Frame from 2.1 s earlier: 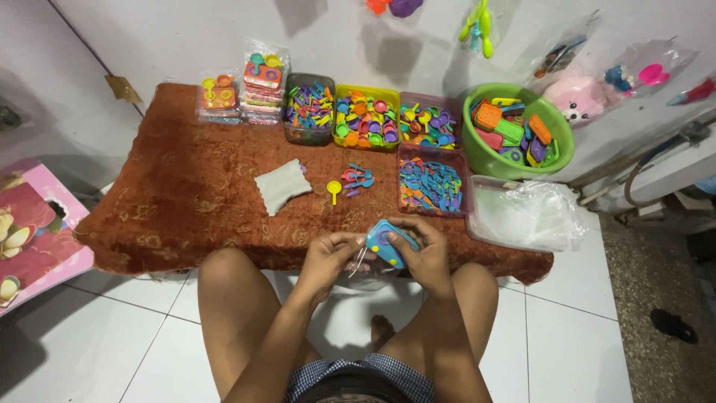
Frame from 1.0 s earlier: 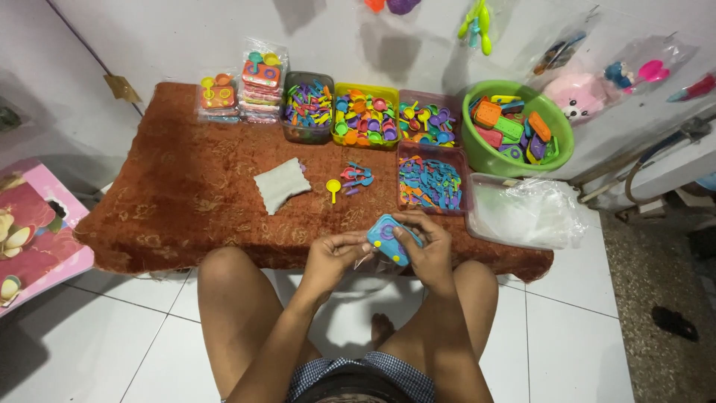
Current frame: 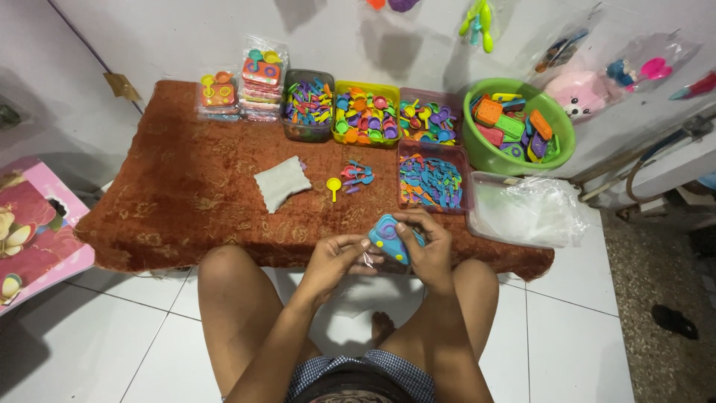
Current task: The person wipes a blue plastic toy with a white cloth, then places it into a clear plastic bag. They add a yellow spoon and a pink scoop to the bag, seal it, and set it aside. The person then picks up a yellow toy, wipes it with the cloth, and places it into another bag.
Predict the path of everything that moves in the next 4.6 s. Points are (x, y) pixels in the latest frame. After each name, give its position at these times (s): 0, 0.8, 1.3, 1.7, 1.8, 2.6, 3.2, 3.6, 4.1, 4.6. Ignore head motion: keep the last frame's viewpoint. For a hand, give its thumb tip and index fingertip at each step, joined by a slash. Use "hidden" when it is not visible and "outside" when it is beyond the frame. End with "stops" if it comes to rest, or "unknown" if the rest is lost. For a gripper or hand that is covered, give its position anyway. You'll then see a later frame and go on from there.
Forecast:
blue toy stove: (393, 238) (379, 249) (375, 240) (374, 244) (373, 245) (371, 246) (363, 256) (347, 260) (332, 279) (321, 277)
clear plastic bag: (373, 264) (374, 264) (373, 257) (370, 256) (368, 257) (368, 245) (364, 241) (339, 238) (307, 235) (304, 229)
left hand: (367, 243)/(371, 241) (375, 240)/(373, 220) (368, 237)/(366, 220) (366, 237)/(366, 222) (368, 239)/(366, 221) (367, 249)/(363, 221) (355, 254)/(331, 215) (368, 262)/(329, 231) (329, 263)/(325, 235) (312, 250)/(319, 231)
right hand: (395, 225)/(392, 217) (383, 236)/(392, 213) (388, 235)/(394, 211) (385, 240)/(388, 230) (387, 242)/(392, 224) (382, 235)/(382, 237) (386, 222)/(383, 226) (345, 237)/(341, 231) (356, 182)/(352, 179) (346, 200)/(348, 183)

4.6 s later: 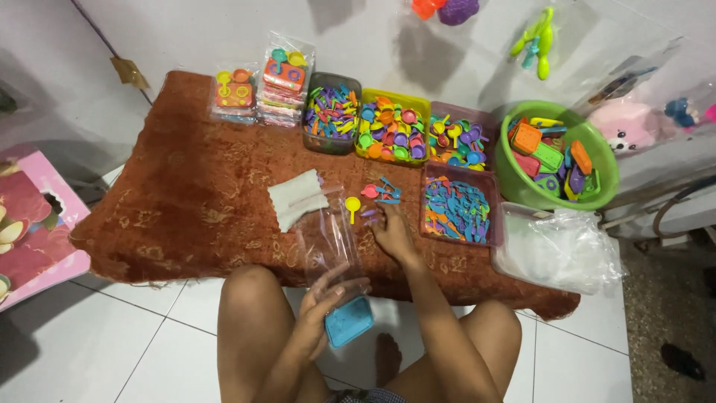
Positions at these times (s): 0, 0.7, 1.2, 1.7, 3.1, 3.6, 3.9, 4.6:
blue toy stove: (349, 321) (357, 340) (374, 364) (382, 362) (385, 327) (387, 326) (385, 322) (382, 322)
clear plastic bag: (333, 263) (362, 277) (399, 302) (399, 296) (397, 272) (400, 269) (401, 264) (401, 272)
purple toy utensils: (370, 216) (415, 203) (424, 232) (413, 234) (390, 299) (391, 297) (394, 300) (389, 313)
left hand: (342, 291)/(347, 265) (351, 296)/(370, 284) (382, 329)/(407, 309) (396, 329)/(414, 295) (386, 335)/(398, 310) (379, 320)/(396, 304) (377, 315)/(389, 301) (379, 322)/(393, 302)
right hand: (374, 224)/(377, 205) (427, 209)/(431, 195) (440, 251)/(433, 235) (480, 264)/(436, 204) (404, 310)/(402, 290) (405, 298)/(406, 279) (404, 297)/(404, 283) (399, 304)/(394, 294)

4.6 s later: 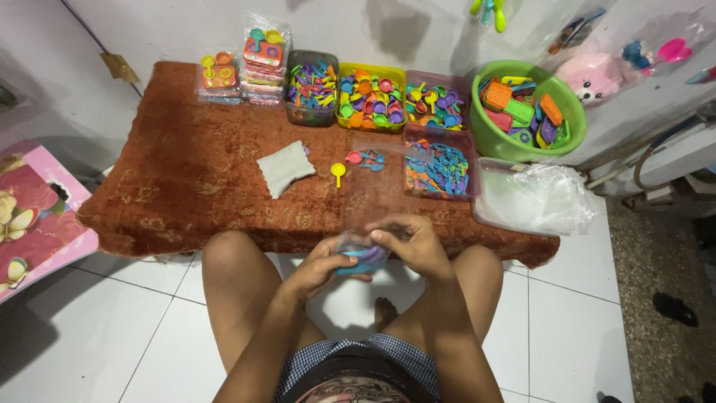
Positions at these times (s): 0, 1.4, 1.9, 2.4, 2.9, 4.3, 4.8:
blue toy stove: (360, 260) (332, 253) (332, 249) (333, 250) (355, 262) (356, 246) (355, 240)
clear plastic bag: (371, 212) (327, 212) (328, 209) (328, 208) (354, 218) (370, 217) (370, 209)
purple toy utensils: (368, 254) (342, 256) (344, 251) (344, 248) (367, 260) hidden hidden
small red toy utensil: hidden (369, 155) (363, 154) (369, 168) (358, 203) (391, 173) (374, 175)
left hand: (356, 258)/(370, 243) (333, 266)/(344, 242) (333, 260)/(340, 231) (332, 251)/(340, 231) (357, 258)/(372, 242) (356, 206)/(366, 199) (358, 208)/(369, 200)
right hand: (370, 236)/(366, 229) (370, 162)/(370, 155) (370, 164)/(367, 154) (367, 174)/(374, 154) (398, 182)/(374, 198) (396, 172)/(401, 163) (380, 169)/(386, 166)

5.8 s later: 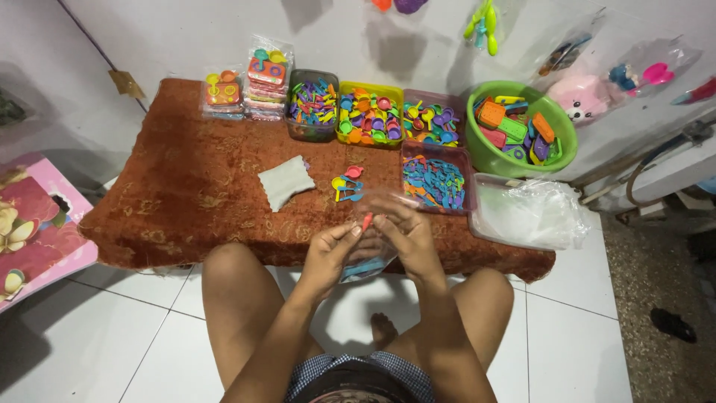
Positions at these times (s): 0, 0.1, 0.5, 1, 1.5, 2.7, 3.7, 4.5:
blue toy stove: (362, 269) (364, 269) (371, 263) (371, 269) (372, 268) (325, 248) (319, 248) (345, 264)
clear plastic bag: (371, 237) (371, 238) (377, 227) (373, 223) (376, 215) (322, 219) (318, 227) (341, 233)
small red toy utensil: (367, 222) (368, 222) (375, 212) (367, 254) (368, 256) hidden hidden hidden
blue toy utensils: (351, 191) (351, 191) (351, 191) (351, 191) (351, 191) (351, 191) (353, 205) (387, 213)
left hand: (357, 231)/(368, 225) (358, 231)/(371, 225) (363, 273)/(367, 257) (362, 267)/(371, 252) (359, 271)/(370, 251) (321, 231)/(329, 221) (304, 231)/(315, 218) (330, 234)/(332, 211)
right hand: (375, 217)/(370, 197) (380, 218)/(375, 215) (383, 204)/(377, 202) (384, 227)/(375, 212) (373, 248)/(373, 248) (360, 211)/(361, 206) (353, 209)/(355, 205) (394, 215)/(398, 208)

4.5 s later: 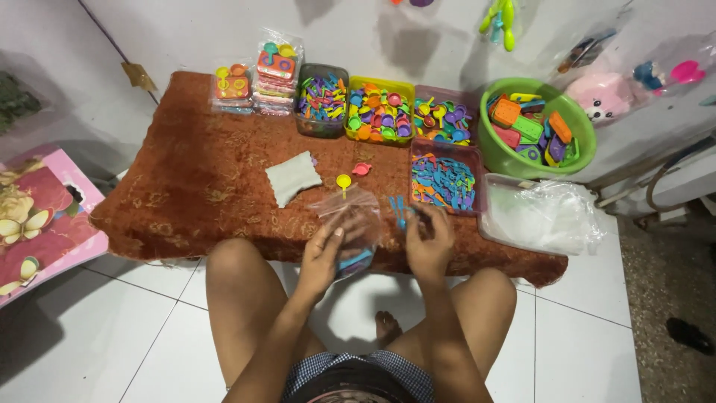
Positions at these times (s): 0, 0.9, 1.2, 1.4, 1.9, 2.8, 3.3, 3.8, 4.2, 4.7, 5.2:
blue toy stove: (355, 262) (362, 274) (361, 270) (365, 266) (359, 266) (362, 264) (361, 282) (367, 273) (367, 283) (366, 282) (365, 277)
clear plastic bag: (351, 231) (365, 245) (362, 235) (368, 231) (369, 232) (373, 236) (371, 250) (376, 244) stops
blue toy utensils: (399, 212) (368, 245) (367, 244) (375, 243) (383, 244) (394, 220) (382, 217) stops
left hand: (339, 231)/(343, 207) (357, 242)/(363, 229) (355, 238)/(364, 228) (358, 234)/(366, 225) (360, 229)/(371, 218) (373, 241)/(374, 221) (370, 241)/(378, 223) (374, 244)/(382, 231) (377, 245)/(383, 232) (377, 245)/(384, 235) (374, 244)/(380, 230)
right hand: (406, 213)/(410, 206) (364, 241)/(373, 227) (381, 236)/(387, 230) (392, 234)/(398, 228) (399, 238)/(405, 232) (414, 210)/(425, 203) (393, 207)/(402, 195) (398, 199)/(407, 188) (399, 199)/(405, 189) (395, 201)/(400, 190) (392, 212)/(394, 190)

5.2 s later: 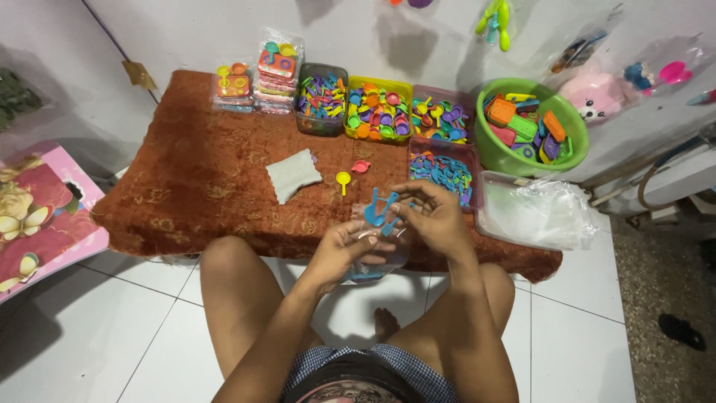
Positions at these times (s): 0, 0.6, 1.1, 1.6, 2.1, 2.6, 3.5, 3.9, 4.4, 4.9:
blue toy stove: (365, 273) (364, 273) (364, 274) (368, 275) (370, 270) (370, 270) (372, 263) stops
clear plastic bag: (375, 242) (377, 241) (375, 244) (375, 244) (377, 241) (374, 242) (376, 231) (382, 225) (385, 224) (379, 215)
blue toy utensils: (381, 212) (388, 215) (382, 218) (377, 223) (381, 226) (375, 237) (375, 221) (380, 221) (383, 219) (379, 232)
left hand: (374, 240)/(379, 228) (373, 239)/(381, 220) (377, 243)/(381, 217) (381, 248)/(377, 220) (384, 245)/(382, 214) (382, 242)/(379, 208) (382, 254)/(372, 204) (379, 249)/(383, 241) (380, 259)/(385, 246) (379, 264)/(379, 248)
right hand: (391, 209)/(393, 188) (399, 209)/(400, 189) (391, 213)/(389, 196) (391, 218)/(385, 205) (395, 223)/(387, 209) (386, 224)/(382, 219) (385, 215)/(390, 197) (397, 208)/(402, 188) (401, 199)/(398, 191) (386, 211)/(388, 203)

